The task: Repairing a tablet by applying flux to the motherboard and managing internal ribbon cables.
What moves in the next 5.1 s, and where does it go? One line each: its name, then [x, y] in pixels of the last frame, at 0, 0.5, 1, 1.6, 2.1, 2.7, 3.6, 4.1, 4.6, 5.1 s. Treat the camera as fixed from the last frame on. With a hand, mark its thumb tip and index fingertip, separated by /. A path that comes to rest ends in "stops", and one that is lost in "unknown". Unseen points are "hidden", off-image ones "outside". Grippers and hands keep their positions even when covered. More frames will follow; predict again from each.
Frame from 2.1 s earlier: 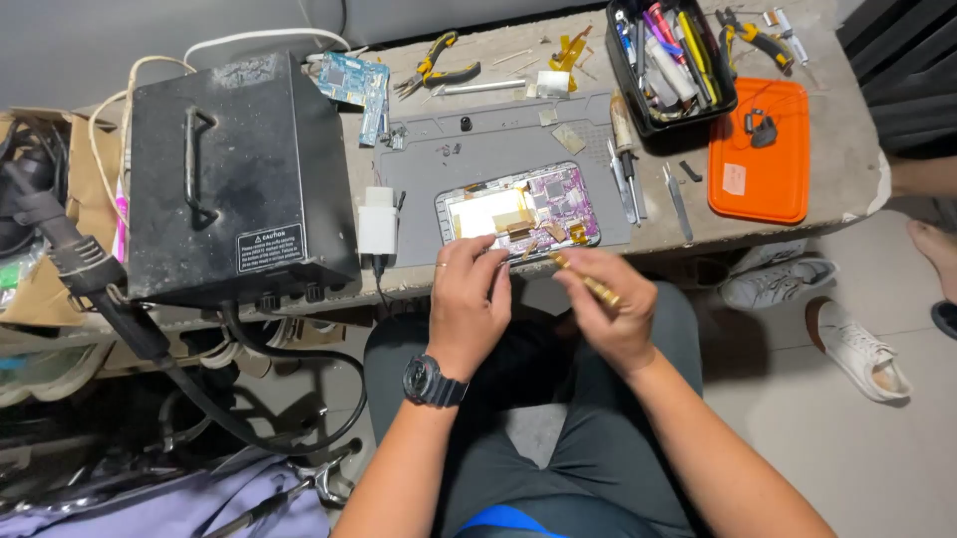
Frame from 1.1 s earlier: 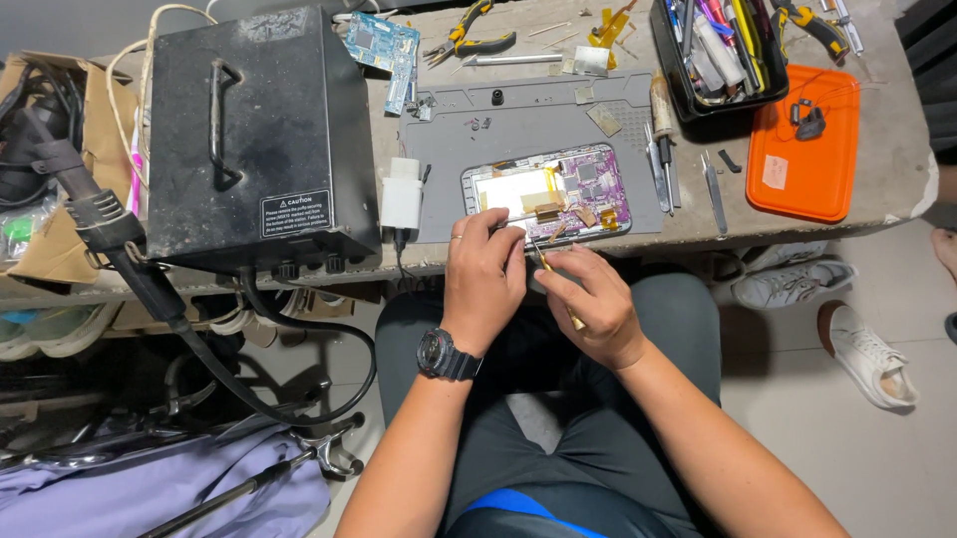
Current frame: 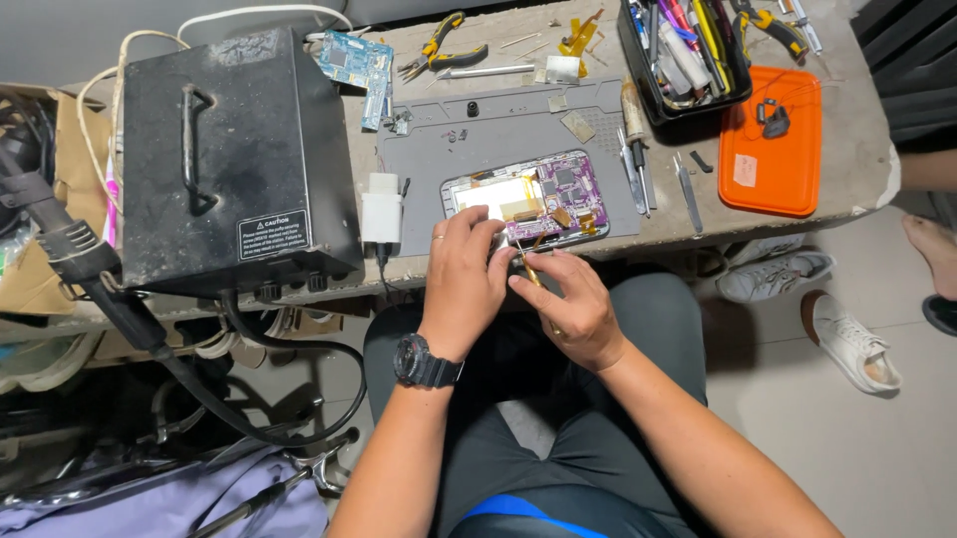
purple motherboard: [567, 191] [569, 195] [568, 191] [577, 184] [517, 173] [483, 175] [471, 173] [458, 171] stops
opened tablet chassis: [523, 203] [523, 203] [523, 203] [523, 203] [523, 203] [523, 203] [523, 203] [530, 207] [598, 178] [619, 177]
gold precision screwdriver: [540, 291] [552, 298] [569, 241] [587, 223] [643, 226] [619, 182] [611, 169] stops
small oval speaker: hidden hidden hidden hidden [482, 243] [482, 243] [482, 243] [483, 243] [544, 217] [565, 220]
left hand: [509, 249]/[499, 228] [515, 242]/[508, 219] [519, 245]/[513, 219] [519, 235]/[522, 211] [467, 232]/[454, 210] [444, 243]/[430, 223] [434, 241]/[419, 224] stops
right hand: [535, 288]/[511, 279] [533, 290]/[523, 275] [575, 253]/[560, 221] [587, 235]/[569, 189] [622, 221]/[606, 212] [626, 196]/[624, 173] [608, 200]/[606, 197] [612, 198]/[613, 188] [689, 187]/[691, 170] [718, 182]/[719, 171]

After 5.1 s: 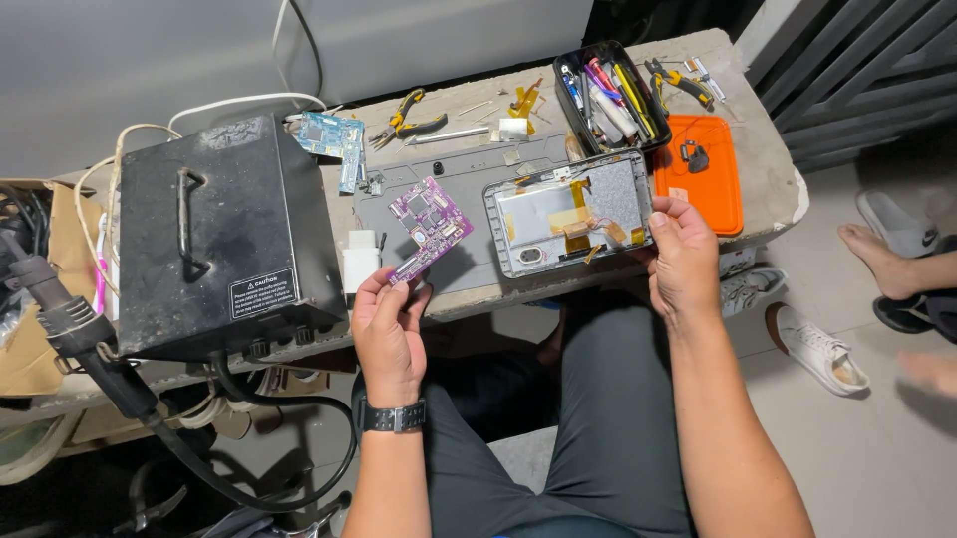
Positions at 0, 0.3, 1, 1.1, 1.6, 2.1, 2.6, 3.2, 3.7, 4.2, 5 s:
purple motherboard: [431, 221] [434, 222] [456, 242] [466, 243] [458, 228] [456, 200] [468, 227] stops
opened tablet chassis: [570, 214] [572, 212] [621, 233] [628, 234] [619, 237] [619, 238] [606, 261] [646, 266] [679, 292] [709, 335] outside
small oval speaker: [529, 256] [531, 252] [573, 250] [581, 246] [571, 247] [566, 247] [547, 258] [576, 262] [601, 264] [639, 305] [882, 295]
left hand: [404, 286]/[391, 271] [407, 285]/[393, 271] [416, 292]/[408, 279] [425, 286]/[417, 274] [412, 238]/[407, 242] [429, 254]/[437, 255] [504, 298]/[474, 286] [517, 306]/[510, 268] [549, 388]/[545, 390] [584, 419]/[586, 425] [795, 375]/[782, 362]
right hand: [657, 211]/[657, 202] [658, 212]/[659, 202] [708, 241]/[713, 229] [716, 240]/[720, 231] [707, 241]/[712, 231] [702, 243]/[705, 233] [685, 244]/[685, 236] [717, 254]/[720, 244] [745, 263]/[749, 255] [805, 309]/[809, 302] outside

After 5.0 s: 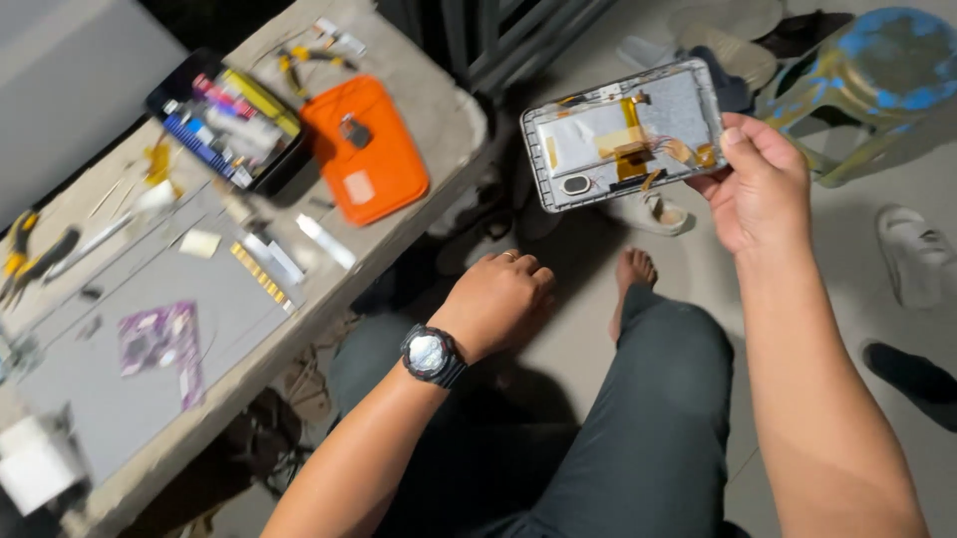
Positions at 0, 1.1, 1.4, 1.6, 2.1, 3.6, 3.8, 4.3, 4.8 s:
opened tablet chassis: [624, 136] outside outside outside outside hidden outside outside outside
small oval speaker: [576, 185] outside outside outside outside hidden hidden outside outside
left hand: [550, 299]/[536, 292] [740, 126]/[729, 121] [915, 73]/[921, 54] [936, 84]/[932, 59] [788, 82]/[765, 63] [594, 96]/[590, 84] [742, 50]/[739, 41] [859, 47]/[867, 31] [853, 40]/[841, 39]
right hand: [726, 132]/[724, 124] outside outside outside outside [602, 35]/[593, 34] outside outside outside

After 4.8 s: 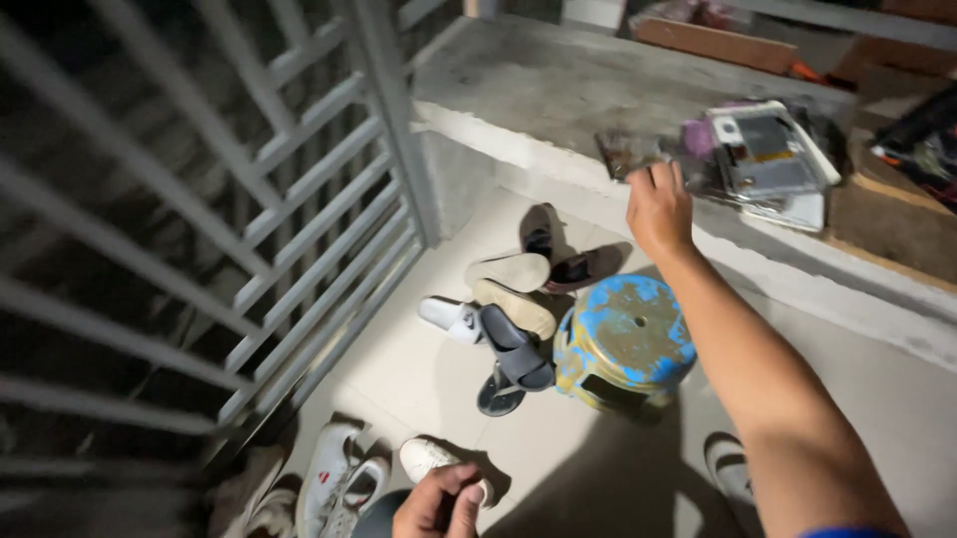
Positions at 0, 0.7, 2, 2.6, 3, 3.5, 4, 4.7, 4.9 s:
opened tablet chassis: [640, 152] outside outside outside outside outside outside outside outside
small oval speaker: [486, 308] outside hidden hidden hidden outside outside stops
left hand: [479, 482]/[476, 471] outside outside outside outside outside outside outside outside
right hand: [639, 185]/[633, 184] outside outside outside outside outside outside outside outside

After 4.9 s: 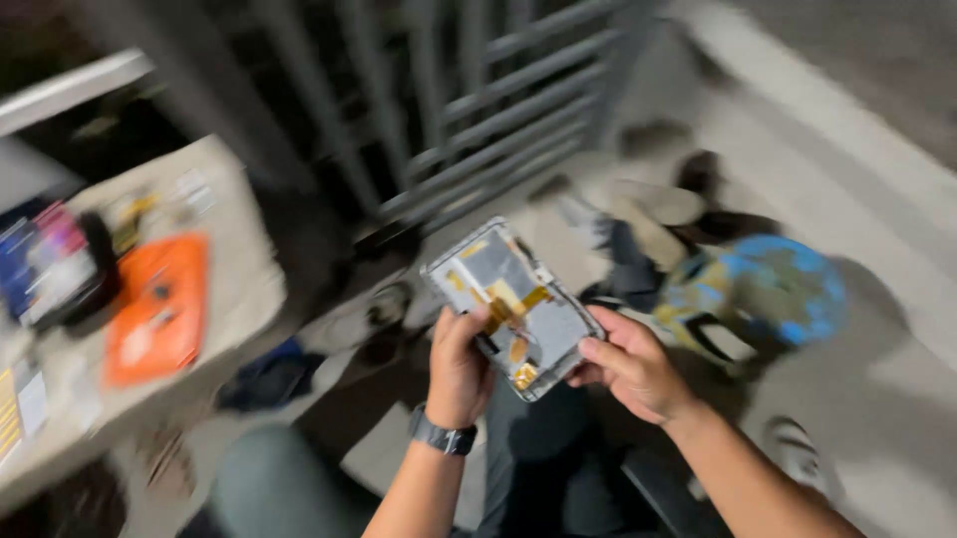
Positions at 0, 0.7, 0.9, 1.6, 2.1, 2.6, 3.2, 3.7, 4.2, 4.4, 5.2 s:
opened tablet chassis: [513, 308] [944, 140] [933, 123] hidden hidden hidden hidden hidden hidden hidden hidden
flux brush with metal shaft: [24, 357] [24, 357] [24, 357] [24, 357] [24, 357] [24, 357] [24, 357] [24, 357] [24, 357] [35, 329] [18, 365]
left hand: [487, 303]/[484, 288] [651, 370]/[650, 363] [631, 366]/[629, 358] [382, 340]/[376, 330] outside outside outside outside outside outside outside
right hand: [585, 341]/[567, 316] [953, 176]/outside [930, 151]/[939, 151] [374, 292]/[363, 289] [32, 471]/[8, 479] outside outside outside [34, 365]/[23, 355] [51, 352]/[40, 332] [38, 362]/[24, 349]

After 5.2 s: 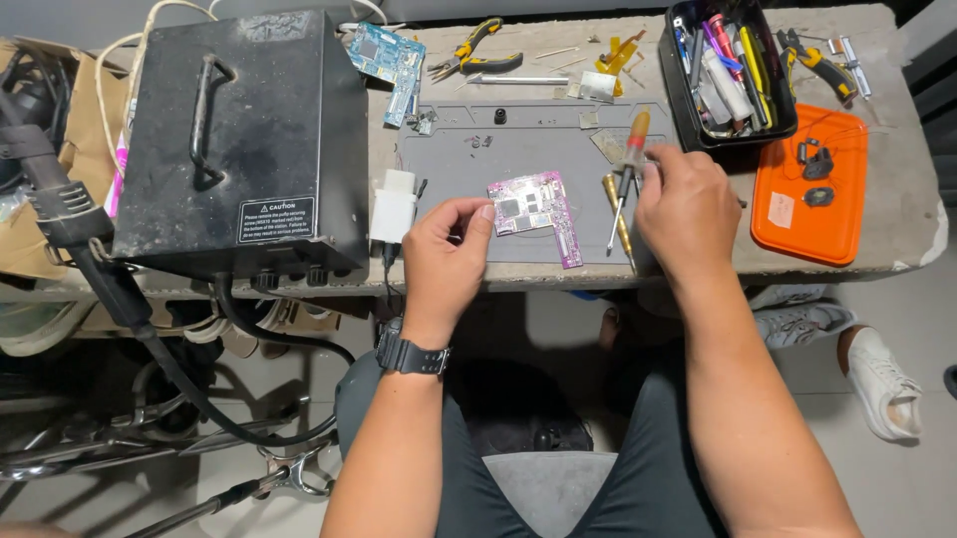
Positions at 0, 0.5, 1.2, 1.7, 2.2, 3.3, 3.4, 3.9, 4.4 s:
flux brush with metal shaft: [630, 169] [626, 163] [634, 152] [629, 201] [587, 209] [559, 157] [561, 155] [617, 145] [650, 147]
left hand: [486, 209]/[492, 204] [483, 232]/[488, 226] [436, 265]/[438, 256] [493, 257]/[495, 245] [514, 234]/[505, 187] [527, 179]/[523, 155] [534, 175]/[528, 151] [596, 179]/[582, 154] [518, 244]/[517, 160]
right hand: [656, 176]/[645, 156] [632, 198]/[608, 178] [634, 161]/[627, 157] [619, 202]/[616, 186] [597, 182]/[581, 179] [599, 129]/[573, 136] [602, 123]/[569, 132] [660, 111]/[642, 104] [704, 90]/[662, 90]

